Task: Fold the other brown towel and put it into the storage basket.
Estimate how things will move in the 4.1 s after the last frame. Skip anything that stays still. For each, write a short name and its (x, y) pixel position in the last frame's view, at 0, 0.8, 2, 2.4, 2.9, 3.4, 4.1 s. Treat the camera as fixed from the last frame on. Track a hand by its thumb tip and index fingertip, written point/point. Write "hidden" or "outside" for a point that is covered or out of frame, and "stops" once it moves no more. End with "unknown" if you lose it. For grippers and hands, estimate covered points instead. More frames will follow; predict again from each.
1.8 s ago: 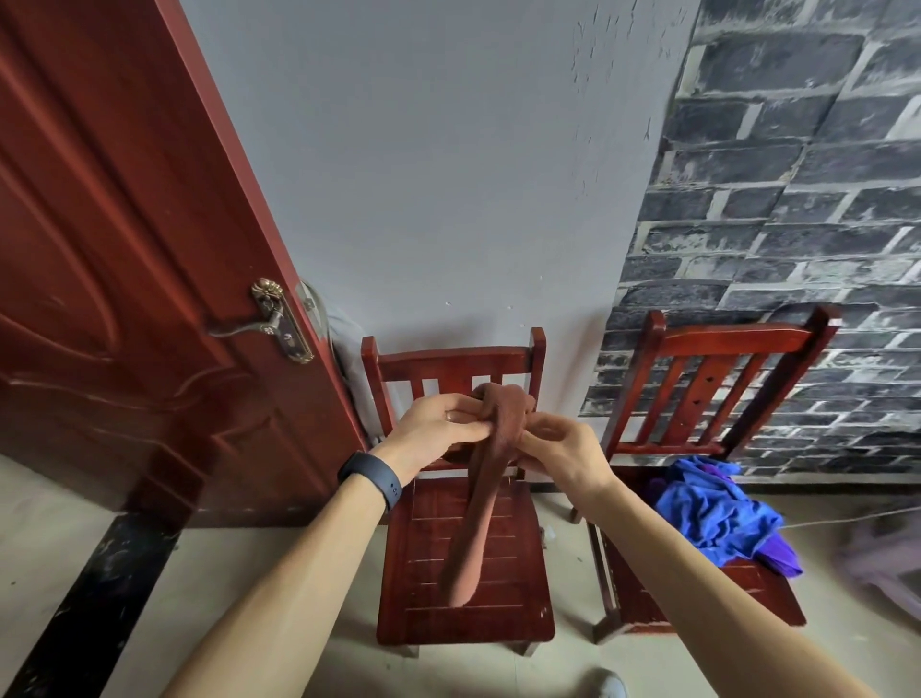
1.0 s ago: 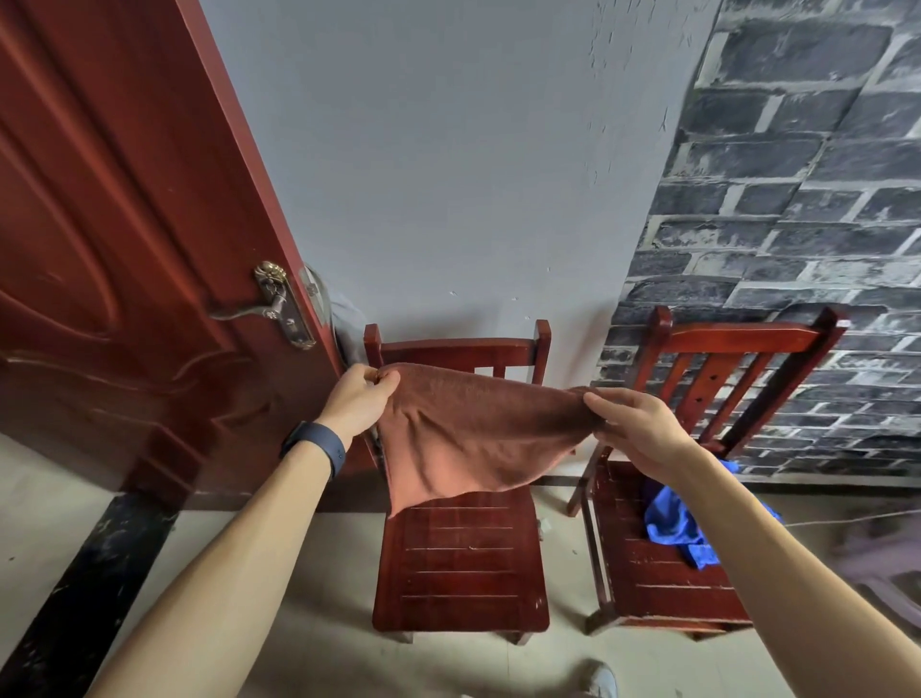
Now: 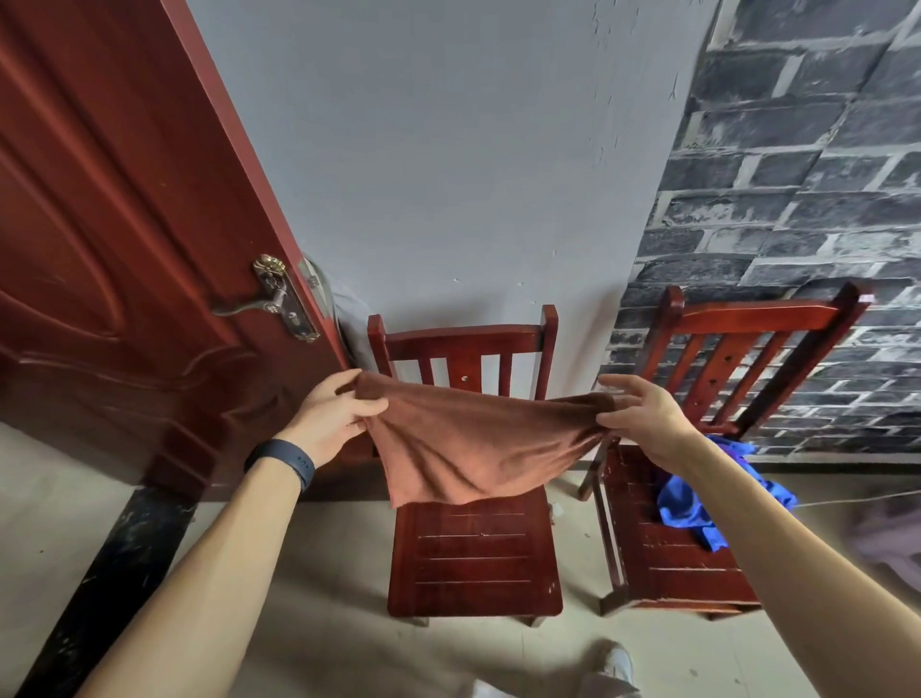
brown towel: (475, 439) (477, 466) (477, 519) (473, 516) (475, 519) (472, 516) (467, 498)
left hand: (386, 406)/(376, 373) (379, 455)/(387, 429) (401, 465)/(397, 472) (416, 556)/(400, 551) (408, 600)/(406, 612) (403, 587)/(400, 599) (394, 518)/(396, 517)
right hand: (600, 426)/(597, 386) (604, 415)/(593, 391) (556, 460)/(557, 458) (540, 553)/(555, 553) (538, 600)/(550, 601) (537, 589)/(538, 590) (540, 512)/(538, 515)

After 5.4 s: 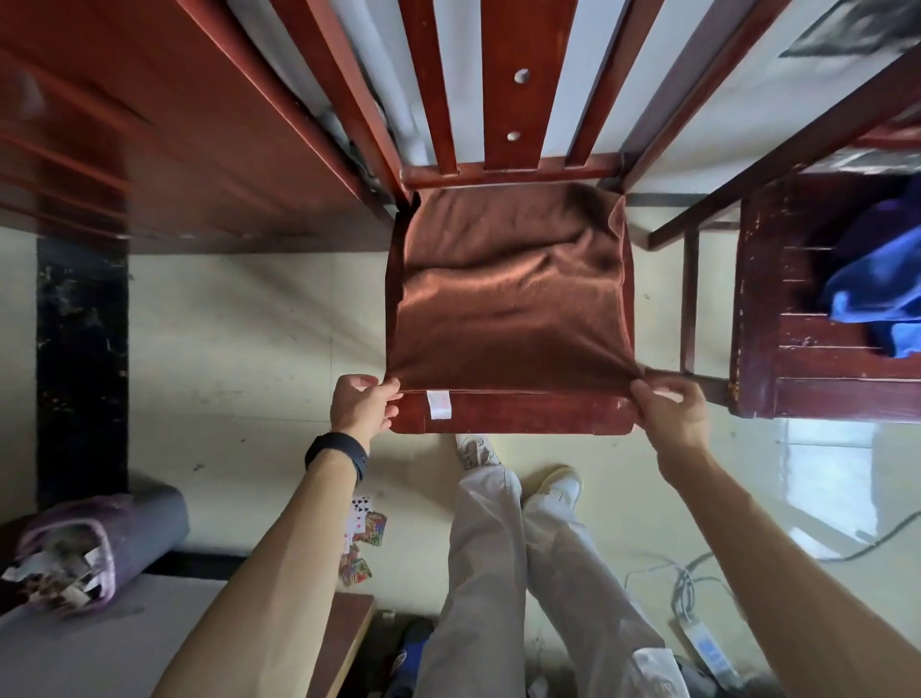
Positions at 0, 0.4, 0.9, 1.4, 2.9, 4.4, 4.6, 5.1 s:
brown towel: (514, 292) (557, 427) (641, 523) (594, 497) (501, 394) (501, 367) (502, 369) (542, 327)
left hand: (398, 381)/(383, 382) (337, 372)/(347, 359) (258, 458)/(257, 440) (226, 462)/(224, 450) (387, 434)/(383, 429) (456, 358)/(445, 322) (449, 361)/(434, 322) (525, 269)/(576, 231)
right hand: (635, 381)/(649, 386) (845, 359)/(817, 337) outside outside (636, 446)/(637, 447) (545, 362)/(558, 326) (553, 359)/(565, 322) (563, 416)/(587, 388)

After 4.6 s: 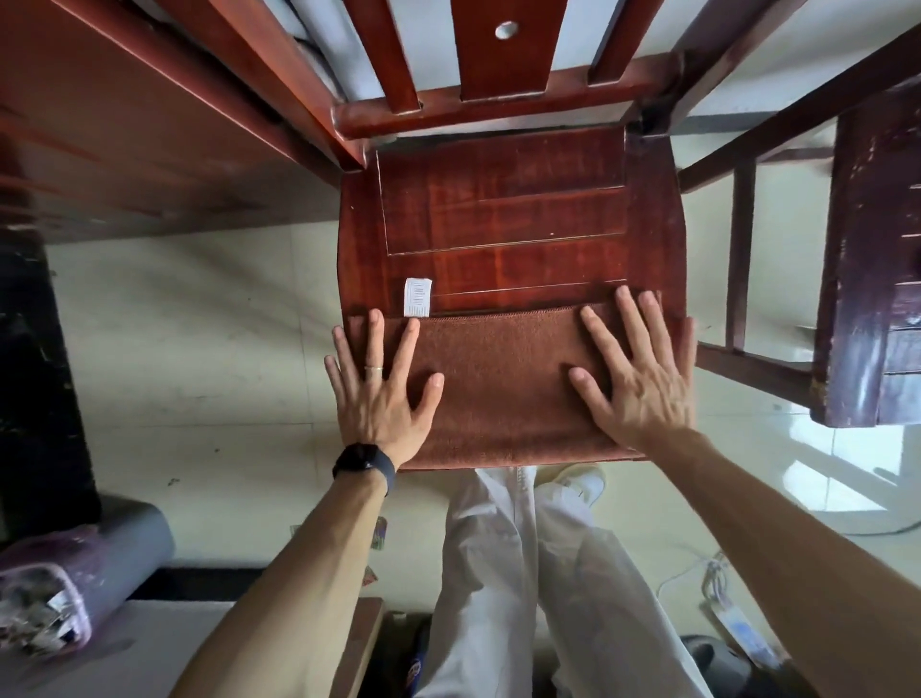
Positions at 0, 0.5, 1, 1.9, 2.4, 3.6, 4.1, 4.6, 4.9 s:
brown towel: (507, 386) (559, 329) (553, 297) (552, 419) (557, 366) (546, 326) (545, 329) stops
left hand: (435, 378)/(410, 326) (531, 245)/(604, 185) (491, 407)/(455, 377) (467, 552)/(476, 551) (471, 403)/(470, 386) (493, 294)/(484, 251) (513, 346)/(517, 286) (475, 326)/(454, 315) (476, 324)/(465, 317)
right hand: (576, 369)/(589, 315) (594, 449)/(622, 404) (617, 438)/(636, 428) (645, 574)/(629, 567) (644, 414)/(642, 395) (616, 298)/(643, 267) (570, 342)/(617, 291) (607, 332)/(636, 321) (605, 338)/(625, 314)

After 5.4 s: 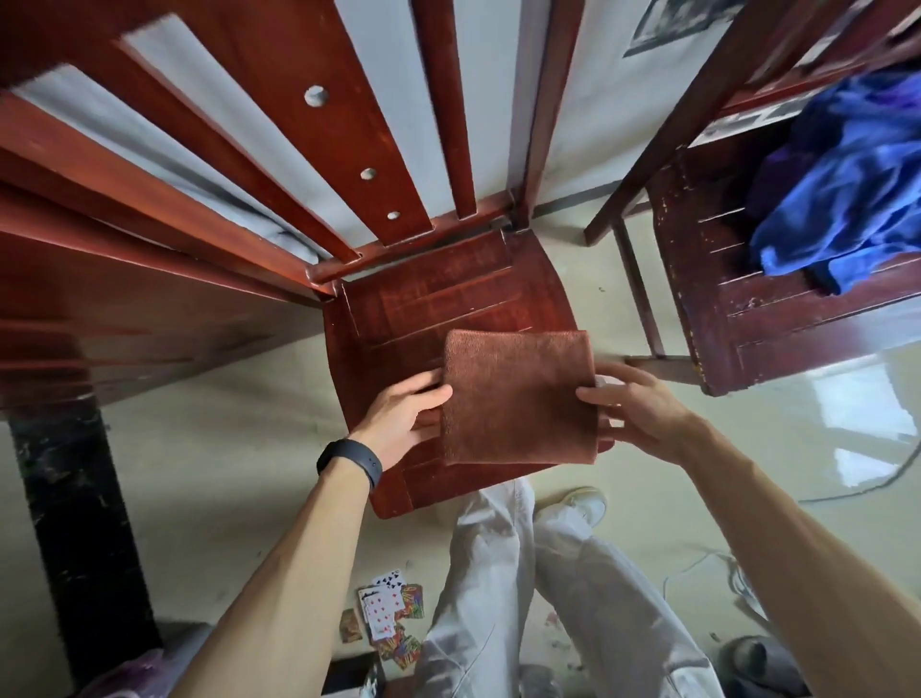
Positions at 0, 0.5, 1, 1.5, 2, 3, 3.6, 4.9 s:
brown towel: (520, 397) hidden hidden hidden hidden hidden hidden outside
left hand: (451, 393)/(460, 374) outside unknown

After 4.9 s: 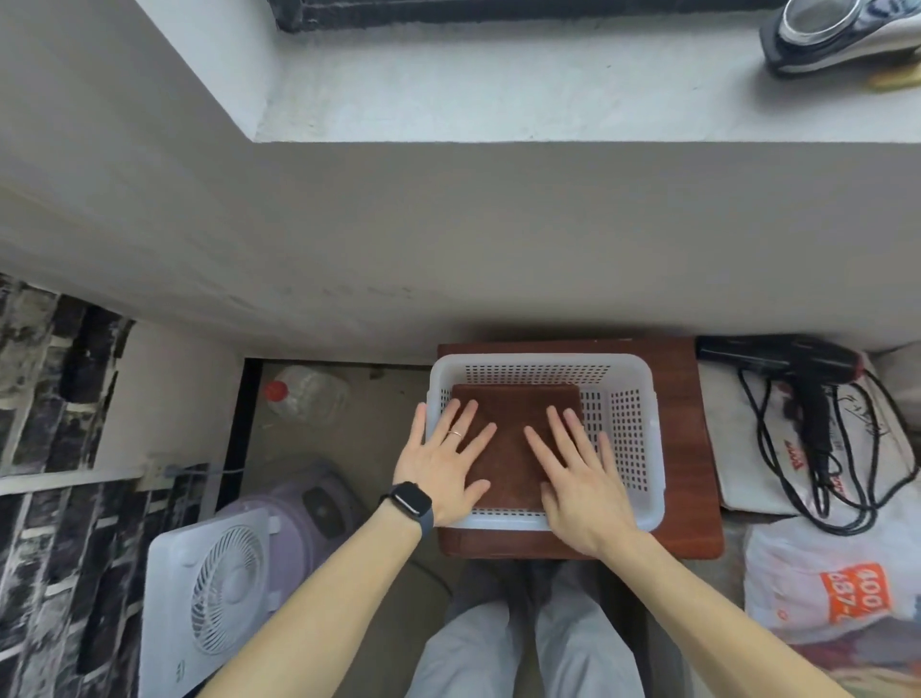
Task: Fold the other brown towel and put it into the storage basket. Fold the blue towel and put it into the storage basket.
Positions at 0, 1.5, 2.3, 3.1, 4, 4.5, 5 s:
brown towel: (514, 443) (489, 652) hidden hidden hidden hidden hidden
left hand: (493, 475)/(494, 417) outside unknown
right hand: (549, 483)/(533, 423) outside unknown

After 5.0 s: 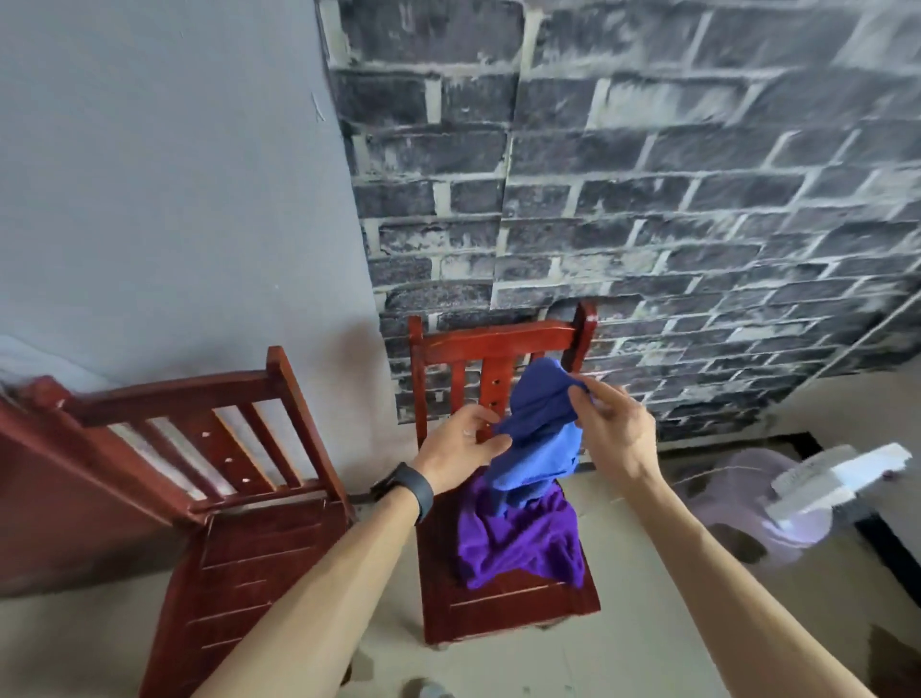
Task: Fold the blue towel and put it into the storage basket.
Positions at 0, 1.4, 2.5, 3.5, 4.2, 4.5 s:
blue towel: (537, 429) (220, 490) (221, 535) (280, 556) (251, 539) (249, 546)
left hand: (510, 444)/(501, 425) (90, 397)/(122, 387) (101, 482)/(139, 405) (237, 545)/(251, 494) (120, 508)/(136, 493) (69, 505)/(67, 489)
right hand: (575, 391)/(568, 376) (270, 472)/(269, 461) (200, 400)/(197, 400) (319, 506)/(307, 512) (288, 501)/(337, 488) (372, 500)/(382, 465)

